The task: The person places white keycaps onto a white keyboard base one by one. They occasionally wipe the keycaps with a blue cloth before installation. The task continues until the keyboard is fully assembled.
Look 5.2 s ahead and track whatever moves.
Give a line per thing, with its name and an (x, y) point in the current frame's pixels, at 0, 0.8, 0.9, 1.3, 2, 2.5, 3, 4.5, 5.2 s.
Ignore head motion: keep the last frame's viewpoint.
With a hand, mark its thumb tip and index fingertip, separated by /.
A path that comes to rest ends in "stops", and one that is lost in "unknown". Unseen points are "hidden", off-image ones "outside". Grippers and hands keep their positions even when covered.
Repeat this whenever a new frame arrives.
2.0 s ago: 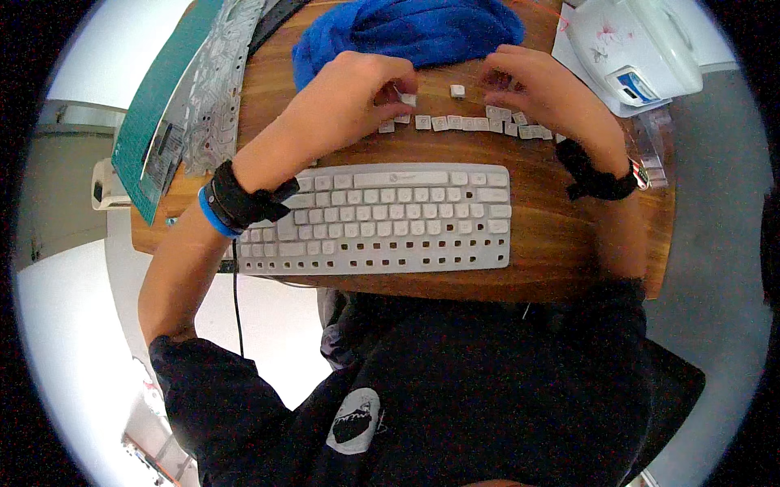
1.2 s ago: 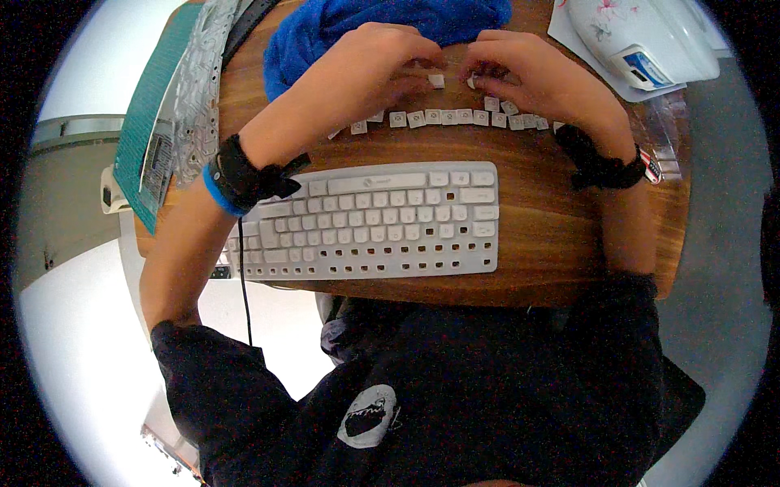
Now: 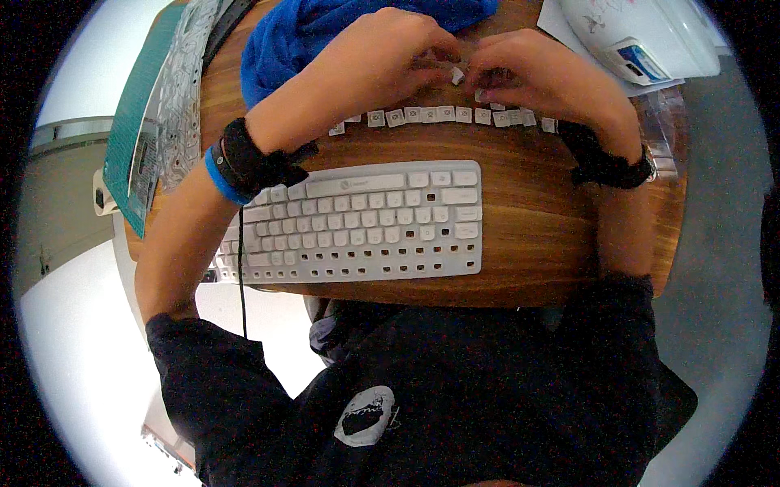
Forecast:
white keycap: (457, 75) (476, 77) stops
white keycap: (497, 103) (497, 103) (497, 103) (499, 94) (503, 73) stops
white keycap: (515, 104) (515, 104) (515, 104) (515, 104) (515, 104) (515, 104) (532, 105) (530, 81) (532, 84)
left hand: (448, 69)/(450, 59) (439, 77)/(449, 66) (436, 78)/(447, 67) (440, 77)/(436, 71) (437, 77)/(439, 70) (437, 77)/(437, 71) (440, 75)/(433, 67) (402, 76)/(408, 53) (330, 98)/(349, 61)
right hand: (489, 99)/(476, 89) (483, 86)/(479, 68) (490, 85)/(481, 67) (499, 95)/(503, 74) (501, 80)/(494, 64) (499, 86)/(491, 64) (517, 90)/(536, 74) (543, 87)/(533, 68) (542, 93)/(525, 69)

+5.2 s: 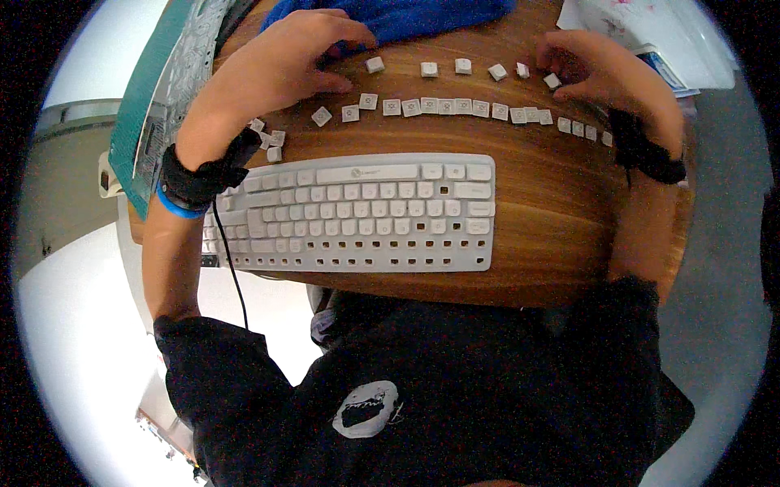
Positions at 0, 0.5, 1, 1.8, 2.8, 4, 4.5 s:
white keycap: (429, 69) (429, 69) (406, 75) (307, 239) (295, 244) hidden hidden
left hand: (347, 83)/(368, 46) (400, 70)/(404, 52) (405, 81)/(409, 68) (303, 248)/(302, 230) (294, 251)/(294, 235) (295, 245)/(296, 224) (297, 251)/(298, 232)
right hand: (563, 92)/(547, 66) (564, 95)/(544, 66) (565, 83)/(545, 51) (554, 74)/(540, 57) (469, 75)/(465, 59) (385, 63)/(383, 51) (379, 68)/(381, 58)

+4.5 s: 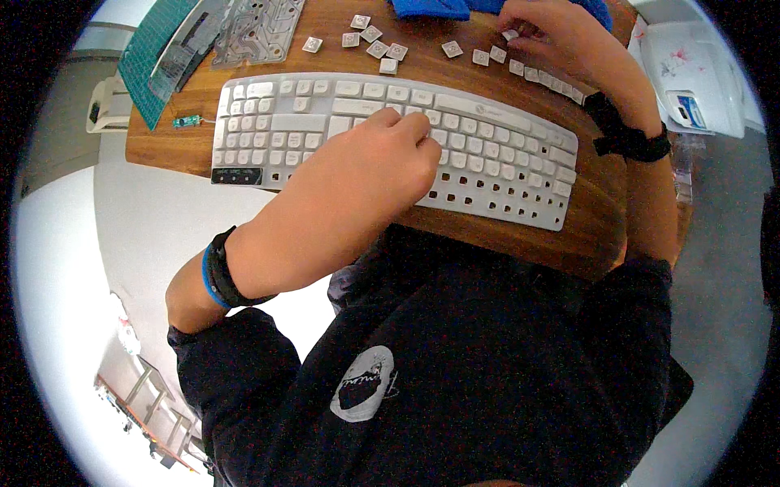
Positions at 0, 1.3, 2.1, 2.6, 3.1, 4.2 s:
white keycap: (574, 64) (574, 64) (574, 64) (560, 54) outside outside
white keycap: (509, 35) (506, 31) (550, 17) (597, 23) (587, 20) outside
blue cloth: (478, 5) (478, 5) (478, 5) (478, 5) outside outside
left hand: (401, 183)/(414, 160) (405, 182)/(410, 178) (471, 69)/(478, 59) (557, 53)/(563, 47) outside outside
right hand: (517, 39)/(515, 32) (511, 36)/(516, 26) (553, 23)/(548, 10) (593, 25)/(590, 13) (584, 23)/(583, 11) (542, 2)/outside

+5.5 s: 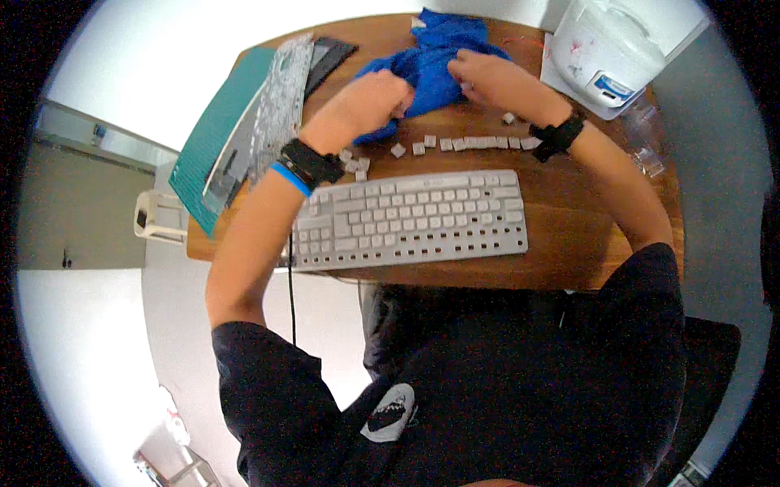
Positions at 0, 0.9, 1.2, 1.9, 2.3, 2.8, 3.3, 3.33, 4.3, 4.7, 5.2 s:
blue cloth: (430, 71) (403, 133) stops
left hand: (392, 108)/(395, 107) (369, 227)/(376, 213) (368, 223)/(376, 209) (363, 224)/(375, 208) (364, 229)/(373, 208) (369, 228)/(375, 207) (370, 227)/(376, 212) (370, 226)/(376, 211) (362, 220)/(372, 209) (366, 222)/(376, 206) (389, 219)/(394, 178)
right hand: (459, 87)/(454, 78) (426, 244)/(416, 230) (428, 243)/(417, 228) (422, 244)/(420, 220) (421, 238)/(419, 227) (421, 245)/(423, 224) (422, 243)/(421, 225) (423, 242)/(422, 225) (422, 229)/(423, 226) (430, 238)/(426, 222) (410, 219)/(401, 203)

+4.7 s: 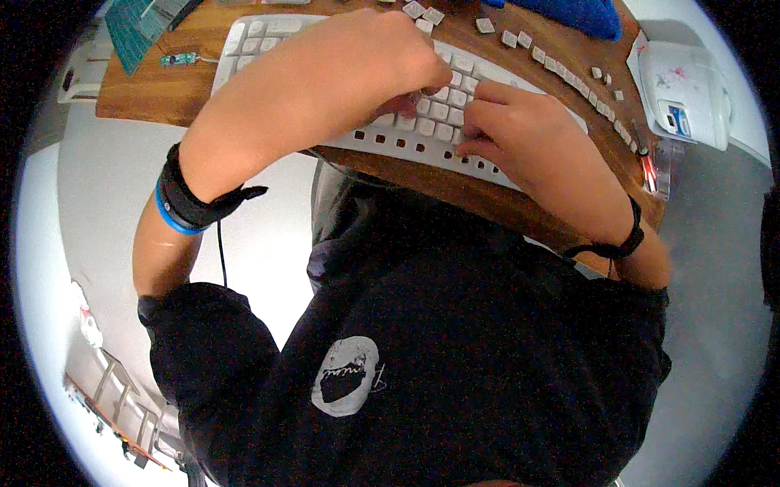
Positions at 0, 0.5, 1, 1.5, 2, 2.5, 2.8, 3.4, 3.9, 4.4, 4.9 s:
white keycap: hidden (480, 99) (490, 103) (468, 137) (467, 139) (468, 139) (467, 136) (445, 138) stops
white keycap: (596, 72) (596, 72) (596, 72) (596, 72) (596, 72) (596, 72) (596, 72) (596, 72) (582, 63) (608, 39) outside
blue cloth: (567, 12) (567, 12) (567, 12) (567, 12) (567, 12) (567, 12) (567, 12) (567, 12) (567, 12) (567, 12) outside
left hand: (399, 89)/(428, 73) (443, 100)/(490, 53) (417, 104)/(466, 73) (408, 99)/(454, 72) (402, 101)/(448, 75) (426, 94)/(445, 73) (412, 106)/(451, 75) (412, 104)/(440, 79) (510, 31)/(528, 21) (609, 39)/(598, 32) outside
right hand: (468, 147)/(476, 125) (480, 116)/(487, 91) (497, 118)/(487, 86) (484, 148)/(470, 130) (479, 157)/(474, 134) (480, 154)/(475, 135) (486, 157)/(477, 140) (598, 69)/(603, 57) (581, 68)/(580, 51) (602, 41)/(614, 22) (597, 75)/(594, 57)

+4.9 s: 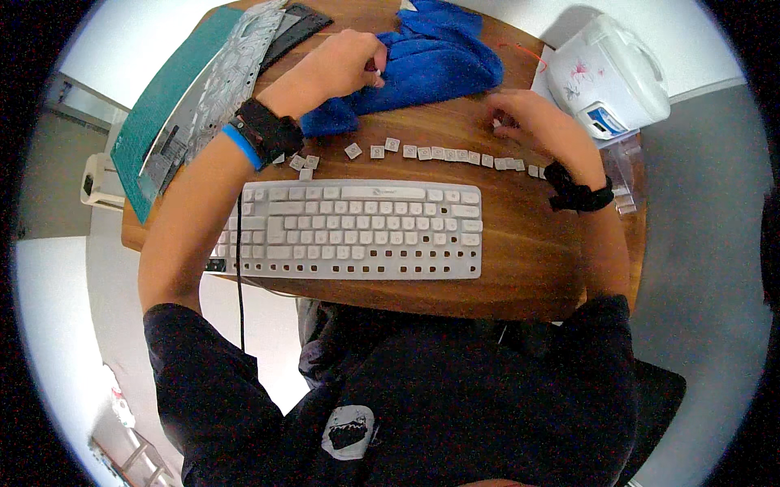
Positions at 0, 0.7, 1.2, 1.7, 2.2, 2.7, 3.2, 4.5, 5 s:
white keycap: (378, 74) (378, 77) (386, 76) (387, 78) (374, 77) (433, 78) (410, 83) hidden hidden
white keycap: (497, 123) (447, 81) (417, 80) (448, 88) (476, 96) hidden hidden (376, 248) (375, 252)
blue cloth: (417, 68) (395, 71) (391, 64) (393, 67) (401, 63) (439, 39) (439, 46) (365, 126) (365, 126)
left hand: (383, 80)/(378, 68) (378, 84)/(377, 73) (379, 82)/(380, 72) (380, 78)/(383, 72) (373, 80)/(374, 76) (430, 81)/(438, 77) (399, 77)/(403, 81) (333, 236)/(341, 214) (335, 235)/(343, 213)
right hand: (497, 127)/(488, 112) (456, 80)/(453, 69) (423, 84)/(415, 77) (450, 84)/(440, 80) (478, 99)/(466, 92) (472, 110)/(452, 96) (468, 114)/(447, 92) (392, 258)/(382, 238) (392, 262)/(382, 244)

